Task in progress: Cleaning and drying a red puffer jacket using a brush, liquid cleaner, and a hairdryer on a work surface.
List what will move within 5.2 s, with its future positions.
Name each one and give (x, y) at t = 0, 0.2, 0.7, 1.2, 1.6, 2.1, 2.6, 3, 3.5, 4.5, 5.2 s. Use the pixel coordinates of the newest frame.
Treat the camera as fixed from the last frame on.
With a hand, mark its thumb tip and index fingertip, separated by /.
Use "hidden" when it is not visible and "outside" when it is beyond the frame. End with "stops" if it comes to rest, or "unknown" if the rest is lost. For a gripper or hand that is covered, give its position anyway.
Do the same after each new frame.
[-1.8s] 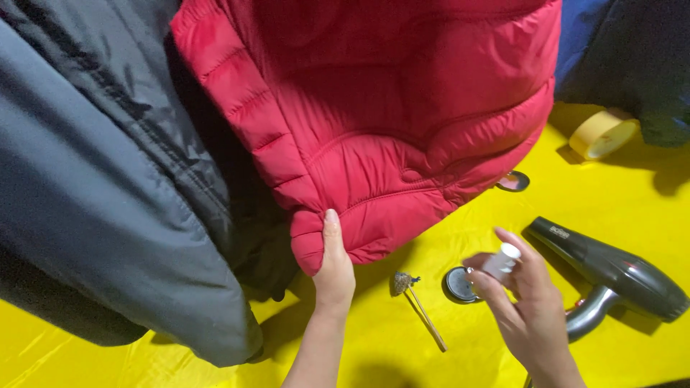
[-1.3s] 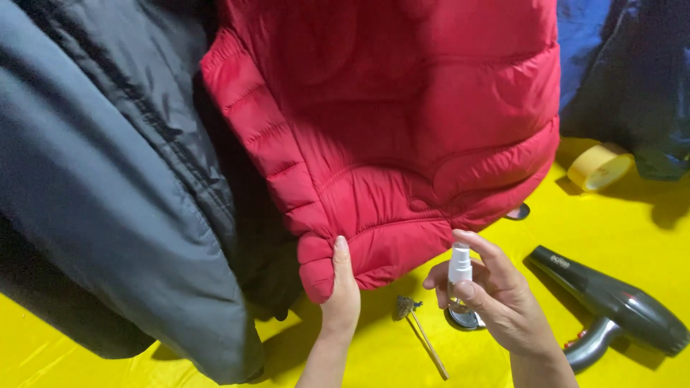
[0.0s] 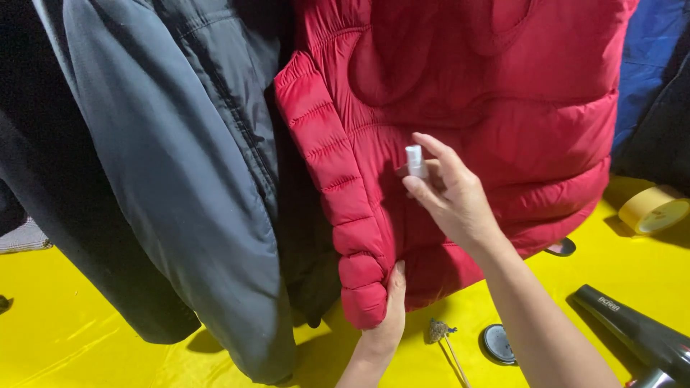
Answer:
small clear spray bottle with white nozzle: (417, 172) (409, 173) (479, 200) (501, 216) (429, 184) hidden hidden hidden hidden hidden hidden
left hand: (402, 264)/(379, 243) (399, 265)/(371, 240) (402, 266)/(371, 244) (404, 266)/(378, 249) (408, 264)/(391, 244) (405, 264)/(386, 241) (409, 263)/(386, 243) (419, 259)/(404, 241) (417, 262)/(394, 238) (409, 264)/(382, 237) (410, 265)/(392, 241)
right hand: (410, 183)/(415, 139) (401, 185)/(403, 142) (485, 199)/(467, 164) (513, 195)/(481, 161) (429, 182)/(420, 150) (432, 145)/(425, 124) (426, 161)/(414, 124) (409, 172)/(393, 135) (430, 187)/(423, 159) (422, 197)/(415, 165) (412, 199)/(408, 174)

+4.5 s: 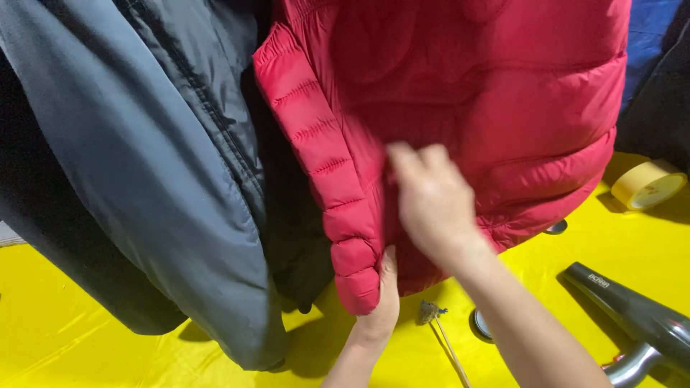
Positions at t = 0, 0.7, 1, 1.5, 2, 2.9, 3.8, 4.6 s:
red puffer jacket: (442, 129) (440, 126) (431, 132) (443, 119) (426, 149) (399, 166) (397, 169) (399, 175)
small clear spray bottle with white nozzle: hidden hidden hidden hidden (571, 243) (533, 306) (542, 299) (542, 299)
wooden-handled brush with cloth-wrapped head: (445, 342) (445, 342) (445, 342) (445, 342) (445, 342) (445, 342) (445, 342) (466, 318)
left hand: (394, 249)/(366, 223) (397, 250)/(377, 226) (394, 246)/(370, 224) (395, 244)/(371, 221) (383, 246)/(353, 226) (374, 251)/(341, 236) (372, 246)/(338, 234) (371, 248)/(335, 236)
right hand: (407, 179)/(399, 145) (395, 182)/(391, 155) (441, 158)/(432, 121) (410, 165)/(396, 129) (555, 252)/(575, 216) (527, 308)/(531, 298) (487, 342)/(495, 324) (462, 313)/(462, 307)

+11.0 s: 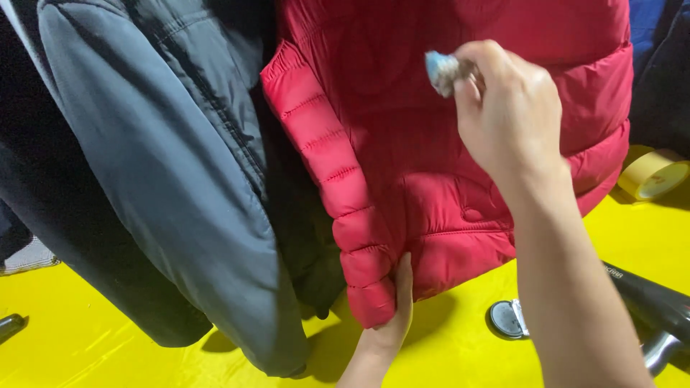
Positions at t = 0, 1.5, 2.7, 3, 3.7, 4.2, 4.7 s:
red puffer jacket: (442, 145) (452, 139) (409, 177) (394, 181) (391, 182) (390, 185) (428, 185)
wooden-handled brush with cloth-wrapped head: (461, 80) (489, 163) (460, 347) (444, 319) (457, 326) (522, 312) (525, 308)
left hand: (411, 261)/(380, 232) (422, 260)/(395, 235) (380, 266)/(355, 250) (359, 267)/(326, 256) (359, 267)/(336, 254) (366, 268)/(334, 256) (370, 267)/(342, 254)
right hand: (466, 85)/(460, 64) (434, 140)/(439, 135) (452, 339)/(450, 340) (439, 316)/(437, 315) (447, 322)/(450, 315) (514, 315)/(521, 310) (516, 313)/(523, 306)

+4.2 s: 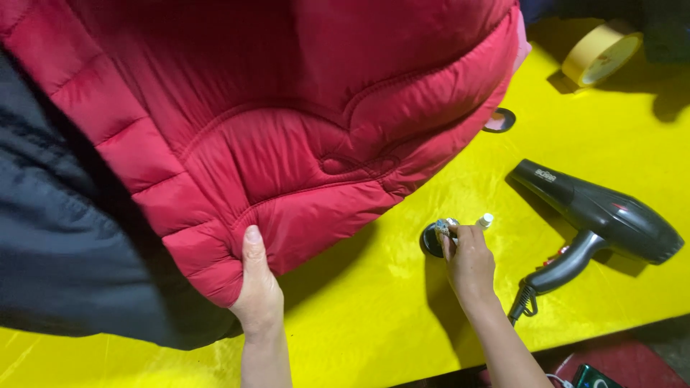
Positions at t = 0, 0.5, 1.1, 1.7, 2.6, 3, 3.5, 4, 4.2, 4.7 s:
red puffer jacket: (270, 119) (319, 111) (317, 96) (300, 83) (285, 72) (288, 76) (288, 88) (302, 63) (291, 67) (318, 59)
wooden-handled brush with cloth-wrapped head: (450, 237) (455, 231) (436, 249) (416, 197) (420, 219) (386, 259) (399, 293) stops
left hand: (253, 232)/(210, 224) (259, 229)/(223, 219) (280, 225)/(235, 202) (285, 225)/(251, 200) (273, 213)/(251, 198) (251, 239)/(218, 222) (161, 280)/(161, 242) (263, 273)/(296, 215) (335, 225)/(359, 189) (316, 249)/(293, 224)
right hand: (445, 237)/(453, 231) (448, 234)/(455, 225) (431, 247)/(436, 229) (410, 184)/(414, 171) (412, 214)/(417, 200) (380, 255)/(386, 251) (418, 231)/(397, 217) (479, 138)/(449, 111) (467, 168)/(435, 145) (484, 143)/(463, 132)

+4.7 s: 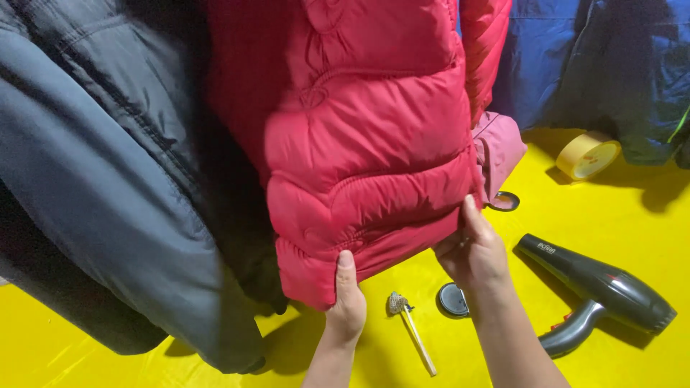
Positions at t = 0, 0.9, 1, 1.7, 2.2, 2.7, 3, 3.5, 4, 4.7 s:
red puffer jacket: (361, 140) (346, 180) (340, 180) (342, 170) (339, 152) (344, 143) (343, 140) (343, 136) (346, 131) (341, 129)
wooden-handled brush with cloth-wrapped head: (413, 332) (397, 305) (394, 303) (468, 285) (457, 297) (455, 299) (459, 283) (466, 249) (443, 202) (472, 185)
left hand: (349, 256)/(335, 238) (339, 260)/(315, 237) (332, 261)/(310, 237) (334, 253)/(314, 227) (342, 249)/(342, 225) (348, 245)/(358, 222) (380, 246)/(361, 214) (381, 233)/(376, 214) (387, 238)/(377, 221) (378, 250)/(368, 235)
right hand: (464, 196)/(452, 189) (388, 306)/(405, 294) (382, 303)/(398, 290) (459, 286)/(468, 285) (454, 297)/(461, 287) (447, 299)/(455, 291) (448, 286)/(453, 274) (455, 250)/(466, 230) (434, 200)/(445, 182) (460, 177)/(470, 168)

